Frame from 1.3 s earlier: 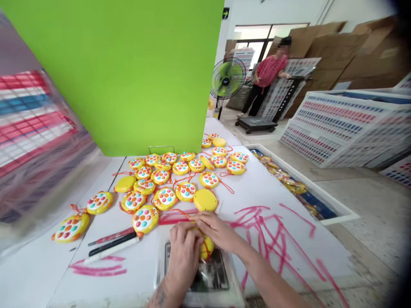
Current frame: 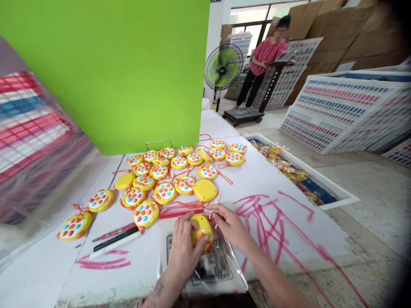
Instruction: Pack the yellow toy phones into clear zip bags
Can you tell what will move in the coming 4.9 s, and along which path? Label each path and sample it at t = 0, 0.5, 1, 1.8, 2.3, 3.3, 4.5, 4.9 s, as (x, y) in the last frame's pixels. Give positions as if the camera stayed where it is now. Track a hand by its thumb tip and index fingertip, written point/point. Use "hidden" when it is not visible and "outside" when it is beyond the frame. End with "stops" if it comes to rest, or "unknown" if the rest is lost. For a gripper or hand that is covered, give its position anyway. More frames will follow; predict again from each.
yellow toy phone: (202, 232) (200, 259) (200, 256) (207, 259) (206, 252) (205, 249) (206, 246) (210, 249)
clear zip bag: (209, 259) (208, 253) (202, 251) (208, 256) (209, 248) (208, 247) (205, 245) (209, 247)
pink peel-off strip: hidden (198, 216) (197, 217) (192, 220) (245, 200) (244, 201) hidden hidden
left hand: (202, 234)/(198, 230) (193, 227)/(193, 225) (184, 226)/(180, 215) (195, 230)/(201, 230) (194, 224)/(193, 224) (191, 224)/(190, 226) (180, 224)/(184, 233) (193, 224)/(187, 238)
right hand: (212, 213)/(206, 209) (208, 212)/(202, 202) (217, 213)/(211, 201) (195, 220)/(184, 214) (255, 187)/(249, 185) (244, 183)/(246, 177) (225, 205)/(217, 206) (218, 213)/(210, 205)

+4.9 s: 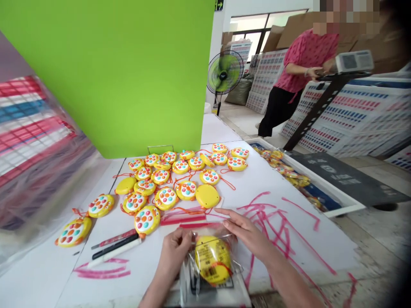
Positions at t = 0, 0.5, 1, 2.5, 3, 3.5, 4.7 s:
yellow toy phone: (213, 259) (242, 198) hidden hidden hidden hidden hidden
yellow toy phone: (207, 196) (207, 196) (207, 196) (209, 219) (203, 213) (202, 234) (205, 238)
clear zip bag: (213, 258) (242, 198) hidden hidden hidden hidden hidden
clear zip bag: hidden (205, 264) (205, 264) (204, 267) (210, 254) (215, 249) (208, 272)
left hand: (195, 232)/(190, 246) (198, 239)/(199, 240) (200, 239)/(200, 240) (197, 234)/(200, 237) (202, 236)/(204, 235) (197, 235)/(201, 233) (201, 236)/(201, 237)
right hand: (222, 220)/(213, 212) (269, 186)/(268, 176) (207, 197)/(204, 179) (217, 232)/(208, 213) (209, 207)/(201, 194) (204, 221)/(192, 211) (215, 220)/(208, 216)

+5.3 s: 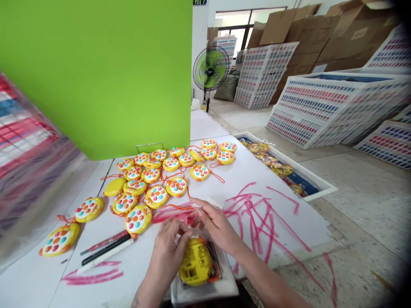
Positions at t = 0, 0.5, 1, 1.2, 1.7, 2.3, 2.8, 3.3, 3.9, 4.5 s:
yellow toy phone: (195, 262) (193, 262) (195, 266) (200, 264) (198, 254) (197, 253) (202, 253) (212, 232) hidden hidden
yellow toy phone: (177, 186) (177, 186) (177, 186) (177, 186) (177, 186) (177, 186) (177, 186) (177, 186) (176, 188) (198, 188)
clear zip bag: (196, 258) (194, 257) (196, 265) (200, 260) (199, 252) (199, 250) (202, 253) (212, 232) hidden hidden
pink peel-off strip: hidden (188, 223) (184, 229) (194, 217) (229, 211) hidden hidden hidden hidden hidden
left hand: (188, 231)/(188, 237) (179, 228)/(182, 231) (183, 238)/(190, 241) (186, 235)/(194, 231) (178, 226)/(181, 224) (178, 228)/(181, 232) (177, 237)/(182, 243) (188, 232)/(188, 241) (190, 235)/(189, 236) (189, 236)/(192, 230)
right hand: (198, 211)/(189, 199) (204, 214)/(194, 201) (183, 233)/(170, 221) (204, 210)/(196, 200) (240, 218)/(235, 210) (200, 223)/(196, 223) (217, 222)/(213, 226) (224, 205)/(222, 202) (180, 194)/(173, 179) (200, 196)/(192, 180)

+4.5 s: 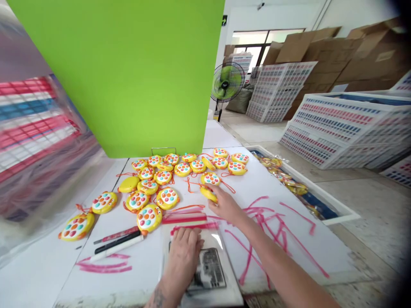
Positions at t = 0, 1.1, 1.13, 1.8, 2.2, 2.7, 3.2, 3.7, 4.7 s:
yellow toy phone: (209, 193) (202, 240) (202, 240) (206, 261) (207, 260) (207, 264) (211, 258) (206, 256) (205, 253)
clear zip bag: (203, 264) (204, 264) (204, 264) (208, 256) (210, 254) (212, 260) (212, 254) (209, 251) (209, 249)
pink peel-off strip: hidden hidden hidden (198, 223) (201, 224) (195, 226) (225, 215) (258, 209) (293, 207)
left hand: (198, 239)/(201, 234) (194, 237)/(197, 239) (194, 236)/(197, 238) (191, 234)/(193, 228) (191, 230)/(192, 233) (194, 237)/(197, 228) (190, 231)/(192, 228) (186, 228)/(186, 225) (188, 230)/(187, 233)
right hand: (211, 201)/(204, 184) (197, 214)/(189, 211) (200, 213)/(193, 210) (210, 216)/(201, 205) (215, 219)/(204, 208) (200, 229)/(188, 214) (246, 210)/(242, 206) (265, 211)/(261, 199) (296, 208)/(308, 195)

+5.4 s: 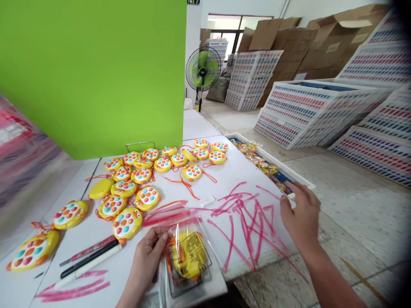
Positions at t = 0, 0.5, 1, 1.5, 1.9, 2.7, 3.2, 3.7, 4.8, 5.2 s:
yellow toy phone: (189, 254) (186, 253) (187, 251) (187, 252) (242, 157) hidden hidden hidden hidden hidden
yellow toy phone: (147, 198) (147, 198) (147, 198) (147, 198) (147, 198) (152, 200) (194, 212) (195, 213) (189, 211) (191, 214)
clear zip bag: (191, 251) (188, 251) (188, 253) (187, 253) (245, 159) hidden hidden hidden hidden hidden
right hand: (282, 196)/(280, 183) (194, 220)/(191, 224) (206, 222)/(199, 217) (199, 219)/(193, 214) (260, 179)/(266, 166) (154, 212)/(143, 198) (195, 218)/(191, 198) (197, 223)/(194, 205) (195, 215)/(192, 202) (196, 209)/(193, 199)

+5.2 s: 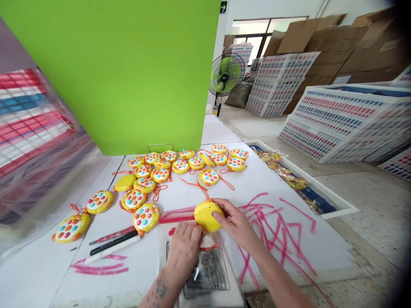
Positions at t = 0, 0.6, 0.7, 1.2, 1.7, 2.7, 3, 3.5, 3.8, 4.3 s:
yellow toy phone: (209, 216) (207, 237) (206, 237) (207, 238) (206, 256) (209, 266) (210, 270) (208, 264) (204, 259) (201, 255)
clear zip bag: (204, 266) (204, 267) (204, 267) (206, 268) (204, 255) (208, 264) (208, 267) (208, 261) (207, 258) (205, 255)
pink peel-off strip: hidden hidden hidden hidden (195, 221) (197, 227) (195, 229) (222, 219) (259, 217) hidden
left hand: (198, 233)/(201, 236) (199, 232)/(202, 233) (199, 232)/(202, 234) (200, 233)/(201, 236) (186, 226)/(181, 213) (195, 236)/(199, 229) (193, 238)/(200, 240) (190, 232)/(196, 229) (186, 228)/(188, 230) (188, 230)/(189, 231)
right hand: (214, 211)/(210, 201) (214, 208)/(208, 206) (215, 213)/(209, 210) (216, 220)/(205, 208) (217, 221)/(205, 206) (201, 229)/(188, 217) (198, 229)/(184, 222) (244, 215)/(238, 214) (272, 218)/(266, 215) (248, 229)/(242, 223)

